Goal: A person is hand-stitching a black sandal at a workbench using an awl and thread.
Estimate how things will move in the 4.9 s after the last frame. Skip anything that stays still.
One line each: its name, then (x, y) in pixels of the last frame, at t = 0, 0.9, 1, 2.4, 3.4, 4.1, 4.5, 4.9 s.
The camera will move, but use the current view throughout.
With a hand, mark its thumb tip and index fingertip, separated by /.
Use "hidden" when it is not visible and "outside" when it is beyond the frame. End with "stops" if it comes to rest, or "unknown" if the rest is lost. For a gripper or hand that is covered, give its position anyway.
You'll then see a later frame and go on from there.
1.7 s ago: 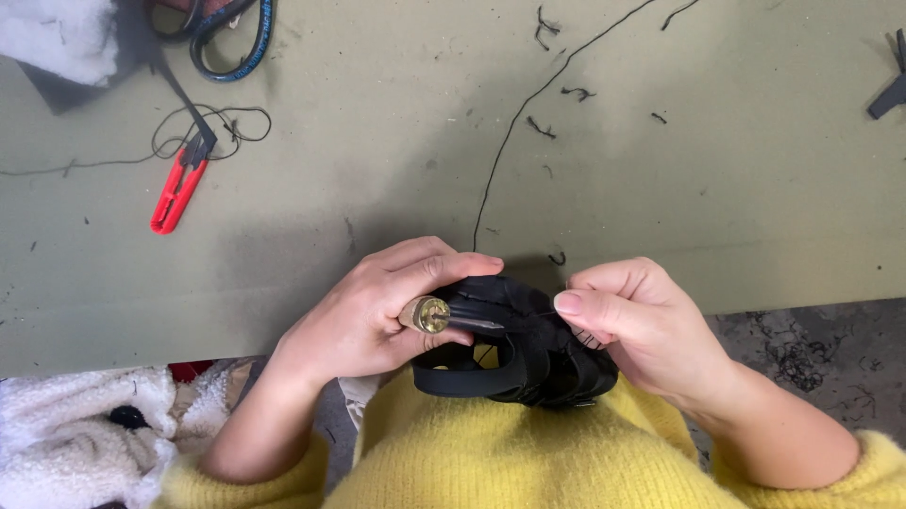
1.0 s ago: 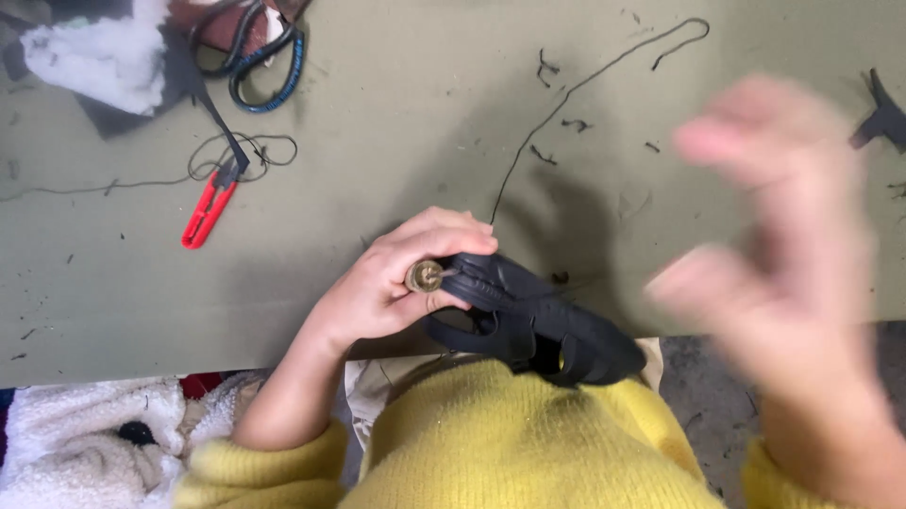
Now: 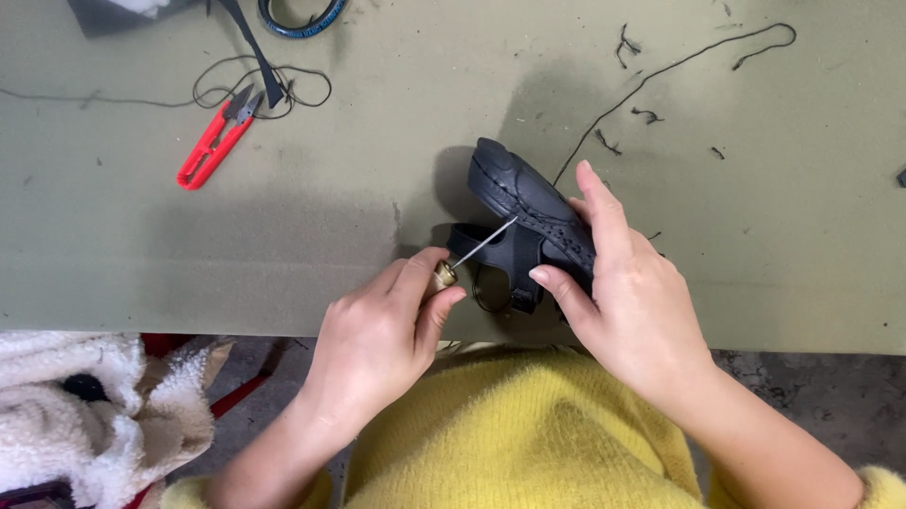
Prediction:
black sandal: (535, 229) (522, 223) (520, 222) (530, 211) (550, 195) (553, 195) (556, 193) (545, 196)
wooden-handled awl: (443, 274) (440, 252) (440, 250) (472, 250) (505, 235) (496, 228) (517, 233) (454, 239)
left hand: (454, 293)/(439, 257) (442, 261)/(432, 231) (444, 260)/(433, 227) (486, 265)/(468, 257) (506, 244)/(512, 256) (507, 235)/(492, 256) (510, 237)/(519, 262) (470, 253)/(451, 250)
right hand: (540, 272)/(587, 169) (537, 259)/(557, 164) (539, 258)/(552, 166) (546, 245)/(562, 159) (561, 223)/(579, 138) (560, 223)/(580, 138) (564, 220)/(581, 136) (554, 225)/(574, 140)

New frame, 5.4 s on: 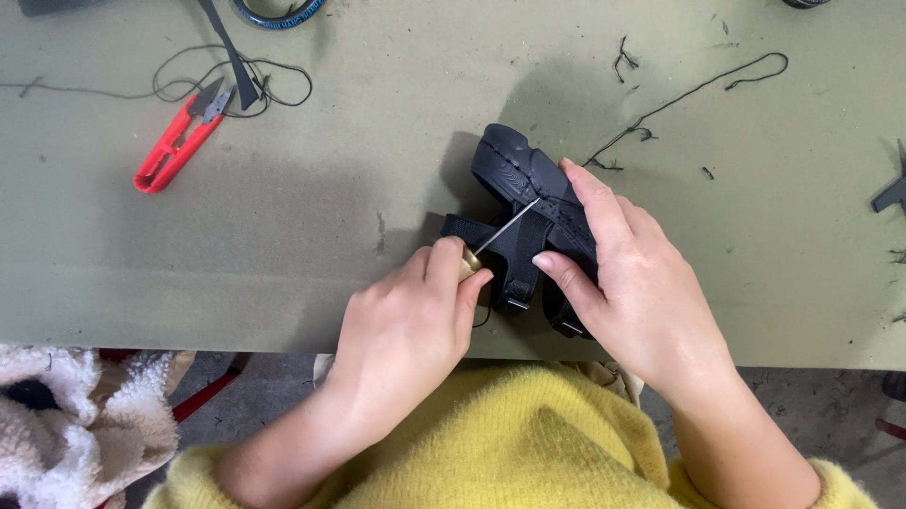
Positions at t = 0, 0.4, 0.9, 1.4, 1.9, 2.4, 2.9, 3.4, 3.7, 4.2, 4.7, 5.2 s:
black sandal: (538, 226) (540, 225) (554, 223) (567, 217) (555, 226) (566, 239) (562, 231) (564, 238) (554, 232) (561, 248) (577, 251) (576, 238)
wooden-handled awl: (469, 260) (473, 245) (506, 250) (522, 260) (488, 244) (561, 200) (535, 193) (522, 196) (470, 152) (539, 212) (541, 205) (529, 156)
left hand: (480, 273)/(452, 273) (484, 256)/(457, 247) (505, 254)/(507, 279) (510, 255)/(525, 284) (515, 248)/(505, 201) (532, 187)/(534, 190) (519, 196)/(550, 157) (534, 202)/(557, 168) (500, 164)/(507, 158) (541, 200)/(533, 194) (555, 194)/(569, 175) (526, 183)/(544, 166)
right hand: (546, 257)/(572, 167) (550, 252)/(576, 162) (563, 245)/(588, 159) (575, 239)/(595, 156) (559, 251)/(585, 166) (555, 257)/(580, 191) (558, 252)/(584, 183) (556, 256)/(581, 187) (558, 256)/(582, 185) (587, 229)/(593, 218) (629, 222)/(633, 241) (621, 221)/(624, 241)

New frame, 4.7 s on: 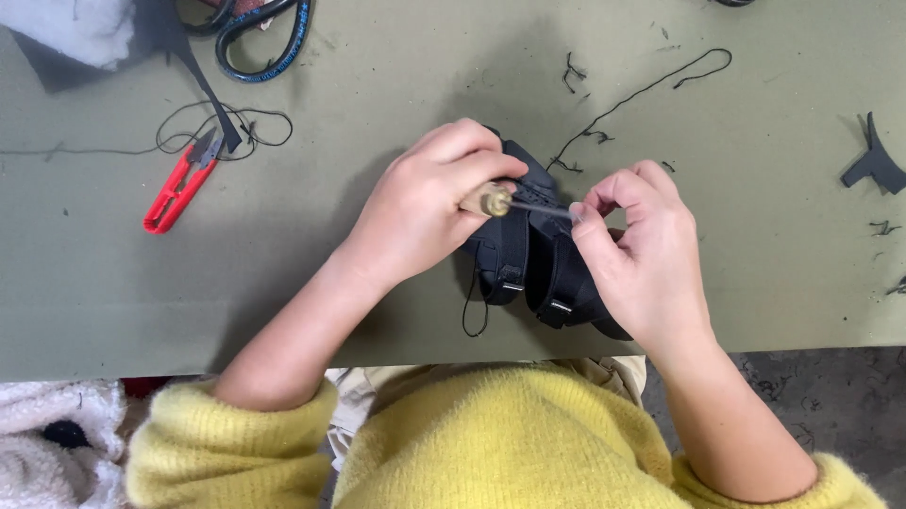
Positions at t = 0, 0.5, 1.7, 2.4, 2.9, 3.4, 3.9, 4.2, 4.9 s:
black sandal: (535, 240) (534, 228) (545, 239) (522, 232) (520, 251) (506, 272) (496, 278) (496, 278) (511, 272)
wooden-handled awl: (494, 201) (481, 158) (543, 167) (370, 91) (357, 87) stops
long black stitching thread: (606, 113) (608, 112) (617, 109) (602, 120) (595, 123) (594, 139) (584, 165) (575, 178) (577, 178)
left hand: (508, 190)/(516, 171) (483, 184)/(495, 166) (517, 174)/(513, 161) (405, 115)/(398, 53) (507, 171)/(523, 162) (491, 205)/(485, 221) (474, 231)/(465, 248) (467, 249)/(454, 256) (473, 234)/(468, 241)
right hand: (582, 209)/(588, 226) (573, 209)/(578, 227) (581, 186)/(571, 183) (585, 195)/(560, 194) (575, 209)/(539, 203) (542, 237)/(523, 242) (536, 242)/(508, 251) (540, 250)/(511, 268) (554, 222)/(517, 230)

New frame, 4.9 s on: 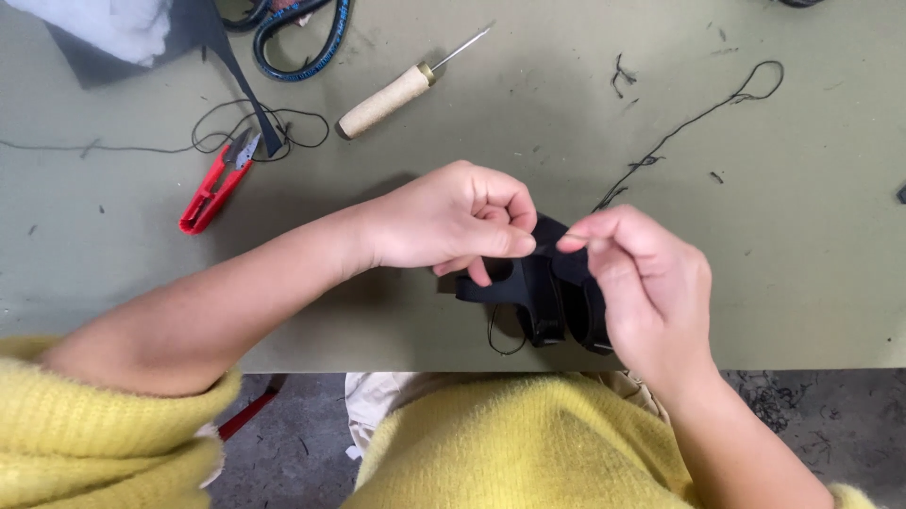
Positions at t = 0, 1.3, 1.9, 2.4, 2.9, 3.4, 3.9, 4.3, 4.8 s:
black sandal: (559, 287) (551, 280) (549, 263) (582, 237) (628, 234) (652, 249) (624, 259) (620, 262) (625, 334)
long black stitching thread: (620, 184) (629, 174) (630, 168) (730, 104) (730, 104) (705, 128) (708, 134) (702, 136) (704, 184)
left hand: (521, 246)/(515, 254) (663, 22)/(657, 45) outside/(541, 18) unknown
right hand: (608, 238)/(566, 244) (570, 239)/(555, 220) (577, 216)/(563, 204) (612, 141)/(586, 150) (666, 129)/(630, 135) (722, 197)/(712, 142) (631, 275)/(711, 159) (641, 291)/(722, 171) (637, 313)/(602, 246)

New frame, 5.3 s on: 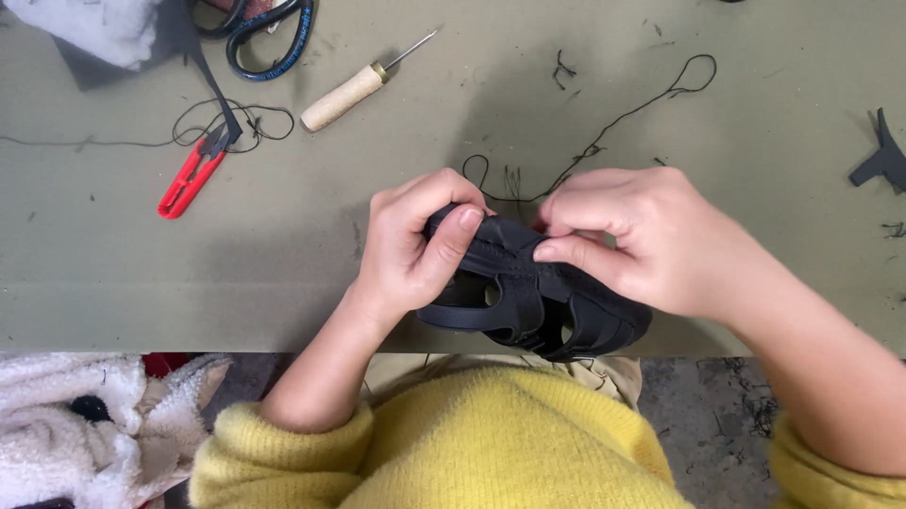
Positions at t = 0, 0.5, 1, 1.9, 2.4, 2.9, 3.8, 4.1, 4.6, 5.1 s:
black sandal: (531, 286) (549, 298) (559, 297) (540, 295) (534, 291) (527, 291) (512, 259) (497, 263) (494, 262) (500, 267)
wooden-handled awl: (361, 83) (361, 83) (361, 83) (361, 83) (361, 83) (361, 83) (348, 198) (386, 278) (386, 272) (408, 262)
long black stitching thread: (578, 161) (593, 152) (578, 239) (587, 145) stops
left hand: (475, 205)/(480, 220) (501, 224)/(496, 239) (512, 225)/(506, 236) (506, 223)/(502, 238) (500, 225)/(501, 238) (488, 211)/(495, 207) (335, 230)/(351, 164) (375, 297)/(383, 247) (374, 287)/(383, 238) (390, 277)/(399, 233)
right hand: (540, 247)/(563, 253) (633, 226)/(600, 256) (693, 142)/(660, 188) (546, 254)/(536, 230) (547, 255)/(542, 239) (539, 257)/(535, 240) (495, 216)/(485, 203) (485, 220)/(472, 208) (482, 220)/(470, 209) (490, 215)/(480, 209)

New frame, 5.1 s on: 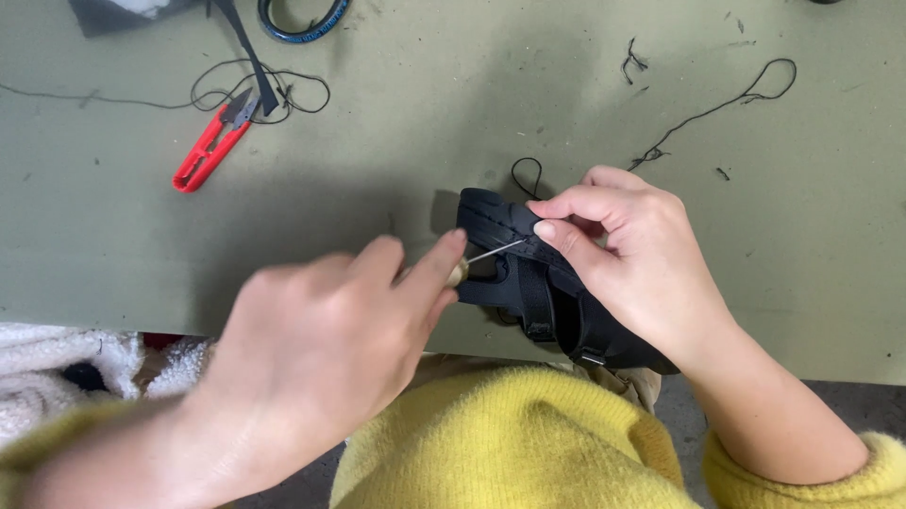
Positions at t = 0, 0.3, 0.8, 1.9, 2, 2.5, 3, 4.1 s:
black sandal: (549, 280) (582, 311) (592, 300) (548, 274) (547, 274) (548, 276) (551, 272) (570, 256)
wooden-handled awl: (454, 270) hidden hidden (457, 277) (457, 277) (484, 289) (413, 262) (416, 180)
left hand: (440, 290)/(454, 241) (435, 267)/(438, 335) (477, 254)/(483, 275) (441, 300)/(450, 244) (442, 301)/(451, 244) (461, 319)/(479, 261) (394, 281)/(420, 241) (515, 266)/(505, 246)
right hand: (545, 222)/(532, 214) (577, 231)/(594, 252) (596, 228)/(609, 238) (562, 229)/(584, 256) (562, 229)/(585, 256) (563, 235)/(582, 263) (565, 222)/(589, 255) (583, 196)/(610, 227)

